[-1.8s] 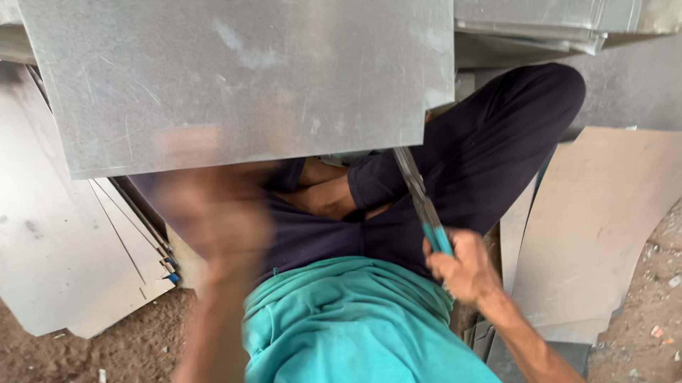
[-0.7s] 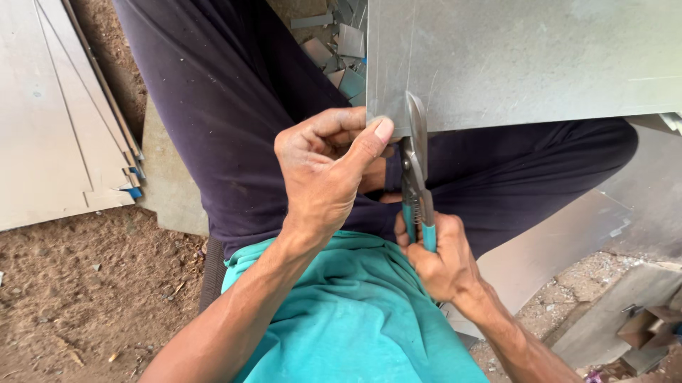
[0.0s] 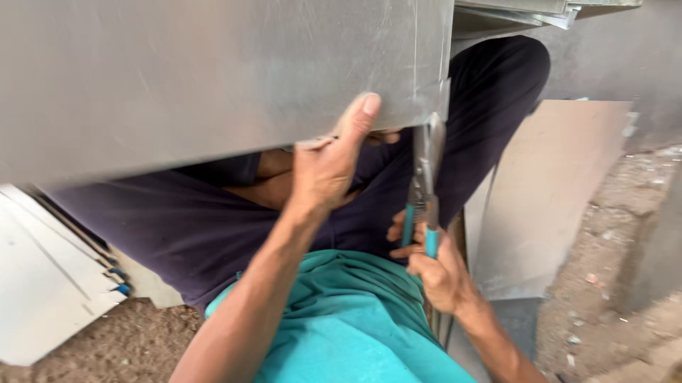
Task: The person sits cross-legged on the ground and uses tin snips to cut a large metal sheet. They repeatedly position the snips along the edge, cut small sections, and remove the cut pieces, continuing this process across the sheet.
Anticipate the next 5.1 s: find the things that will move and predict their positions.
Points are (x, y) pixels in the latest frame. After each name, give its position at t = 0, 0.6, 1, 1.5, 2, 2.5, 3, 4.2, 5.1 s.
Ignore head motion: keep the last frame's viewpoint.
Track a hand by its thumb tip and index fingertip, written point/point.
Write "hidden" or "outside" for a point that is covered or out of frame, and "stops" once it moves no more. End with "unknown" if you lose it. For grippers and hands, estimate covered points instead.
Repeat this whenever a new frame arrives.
tin snips with teal handles: (425, 189) (421, 160) (412, 165) (373, 184) (385, 159) (407, 155) (393, 151) (342, 143) (410, 148)
large grey metal sheet: (224, 72) (231, 96) (189, 74) outside (600, 209) (570, 177) stops
large grey metal sheet: hidden hidden hidden hidden outside outside outside outside (224, 66)
left hand: (364, 114)/(369, 109) (400, 111)/(397, 96) (371, 96)/(367, 93) (336, 123)/(308, 87) (597, 282)/(553, 281) outside outside outside/(193, 53) (376, 90)/(376, 80)
right hand: (415, 262)/(398, 218) (401, 222)/(392, 214) (432, 211)/(430, 208) (382, 217)/(378, 209) (381, 221)/(372, 220) (404, 214)/(392, 209) (401, 219)/(387, 215) (361, 214)/(344, 212) (401, 225)/(383, 184)

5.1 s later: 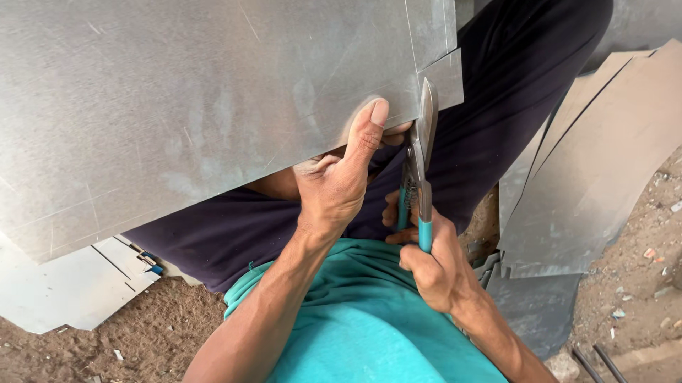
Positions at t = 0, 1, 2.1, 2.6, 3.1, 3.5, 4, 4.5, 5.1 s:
tin snips with teal handles: (419, 170) (431, 165) (342, 175) (403, 198) (421, 157) (426, 147) (463, 177) (439, 164) (327, 165)
large grey metal sheet: (218, 94) (181, 77) (355, 9) (300, 45) (207, 71) (212, 79) (186, 74) (161, 70) outside
left hand: (376, 120)/(377, 105) (185, 151)/(199, 146) (233, 177)/(242, 164) (192, 104)/(243, 152) (391, 104)/(388, 91) (392, 96)/(391, 82) (430, 74)/(427, 97) outside (216, 147)/(231, 130)
right hand: (409, 257)/(392, 207) (442, 228)/(431, 222) (364, 252)/(347, 235) (434, 261)/(405, 231) (401, 243)/(384, 194) (402, 224)/(393, 215) (451, 233)/(443, 225) (439, 227)/(429, 224) (353, 250)/(324, 207)

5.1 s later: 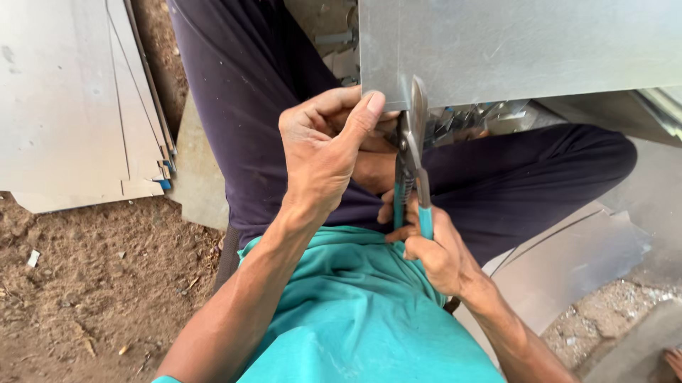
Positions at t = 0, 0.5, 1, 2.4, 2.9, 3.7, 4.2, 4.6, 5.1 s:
tin snips with teal handles: (412, 165) (429, 166) (444, 200) (483, 222) (453, 208) (426, 160) (455, 200) (469, 184) (468, 176)
large grey metal sheet: (522, 48) (507, 66) (424, 67) (286, 44) (480, 59) (526, 68) (442, 57) (324, 36) (322, 44)
left hand: (373, 102)/(382, 96) (375, 105)/(379, 102) (379, 58)/(383, 106) (502, 146)/(497, 138) (347, 50)/(352, 62) (388, 104)/(386, 106) (446, 51)/(423, 111) (499, 114)/(492, 107) (493, 118)/(490, 111)
right hand: (412, 245)/(384, 201) (430, 236)/(413, 223) (467, 262)/(436, 229) (459, 257)/(455, 251) (439, 258)/(429, 253) (420, 229)/(400, 213) (459, 257)/(438, 228) (437, 242)/(425, 203) (434, 220)/(424, 213)

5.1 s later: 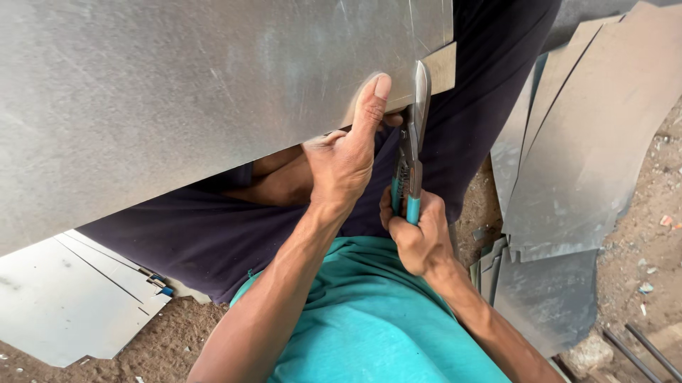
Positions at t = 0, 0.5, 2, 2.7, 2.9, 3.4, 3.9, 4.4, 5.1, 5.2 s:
tin snips with teal handles: (412, 149) (415, 168) (406, 156) (312, 169) (289, 152) (305, 140) (392, 142) (390, 124) (408, 114) (406, 132)
large grey metal sheet: (213, 90) (137, 59) (580, 119) stops
large grey metal sheet: hidden hidden outside outside outside outside outside (170, 67) (140, 64) (123, 72)
left hand: (380, 92)/(383, 78) (379, 84)/(350, 63) outside (164, 128)/(177, 114) (143, 126)/(164, 115) (133, 123)/(148, 114) (216, 49)/(246, 109) (333, 68)/(329, 53) (322, 61)/(313, 55) (355, 59)/(352, 52)
right hand: (393, 219)/(384, 212) (416, 217)/(410, 213) (405, 209)/(393, 204) (348, 259)/(314, 209) (313, 247)/(288, 196) (329, 217)/(309, 206) (409, 211)/(385, 172) (381, 217)/(365, 168) (433, 164)/(433, 155) (409, 190)/(408, 182)

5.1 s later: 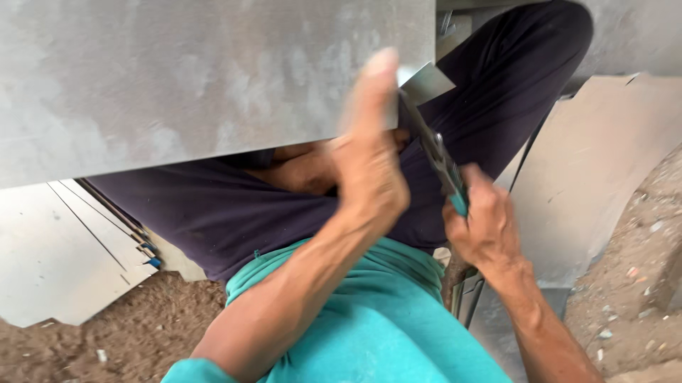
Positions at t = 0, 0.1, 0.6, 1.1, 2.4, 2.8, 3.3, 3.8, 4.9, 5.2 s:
tin snips with teal handles: (437, 154) (435, 171) (420, 169) (338, 168) (432, 151) (440, 140) (459, 174) (433, 166) (353, 155) (379, 165)
large grey metal sheet: (213, 80) (191, 83) (273, 46) (319, 22) (260, 58) (266, 66) (215, 62) hidden (335, 20) (334, 14)
left hand: (379, 102)/(366, 93) (406, 104)/(399, 95) (85, 147)/(110, 141) (236, 129)/(251, 121) (411, 91)/(413, 81) (417, 88)/(416, 74) (444, 80)/(429, 71) unknown
right hand: (455, 203)/(454, 194) (432, 225)/(430, 217) (425, 236)/(412, 232) (355, 253)/(328, 200) (407, 227)/(394, 182) (412, 212)/(400, 199) (433, 223)/(428, 216) (436, 230)/(424, 228) (364, 224)/(355, 223) (412, 231)/(387, 212)

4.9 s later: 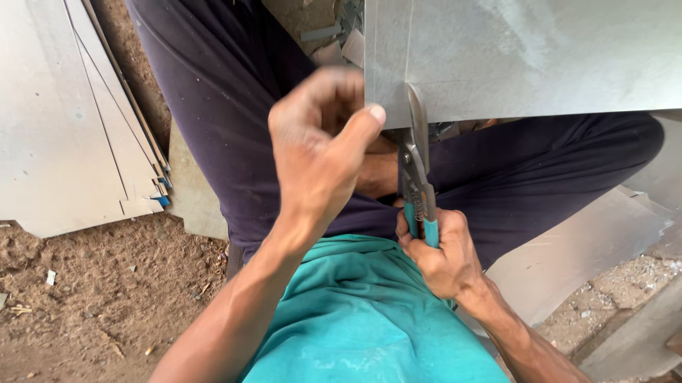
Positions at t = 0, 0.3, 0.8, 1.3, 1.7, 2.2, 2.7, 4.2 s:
tin snips with teal handles: (418, 172) (432, 188) (477, 194) (482, 189) (511, 217) (453, 202) (425, 163) (488, 174)
large grey metal sheet: (522, 59) (511, 52) (374, 66) (399, 67) (368, 52) (564, 60) (526, 55) (378, 58)
left hand: (380, 90)/(373, 96) (387, 27)/(378, 82) (494, 135)/(490, 123) (517, 129)/(505, 117) (531, 153)/(499, 140) (372, 107)/(373, 99) (385, 112)/(391, 105) (500, 126)/(494, 114)
right hand: (411, 239)/(400, 236) (449, 257)/(424, 233) (452, 264)/(437, 217) (460, 241)/(451, 232) (479, 260)/(472, 255) (448, 268)/(427, 249) (426, 250)/(398, 202) (456, 232)/(445, 214)

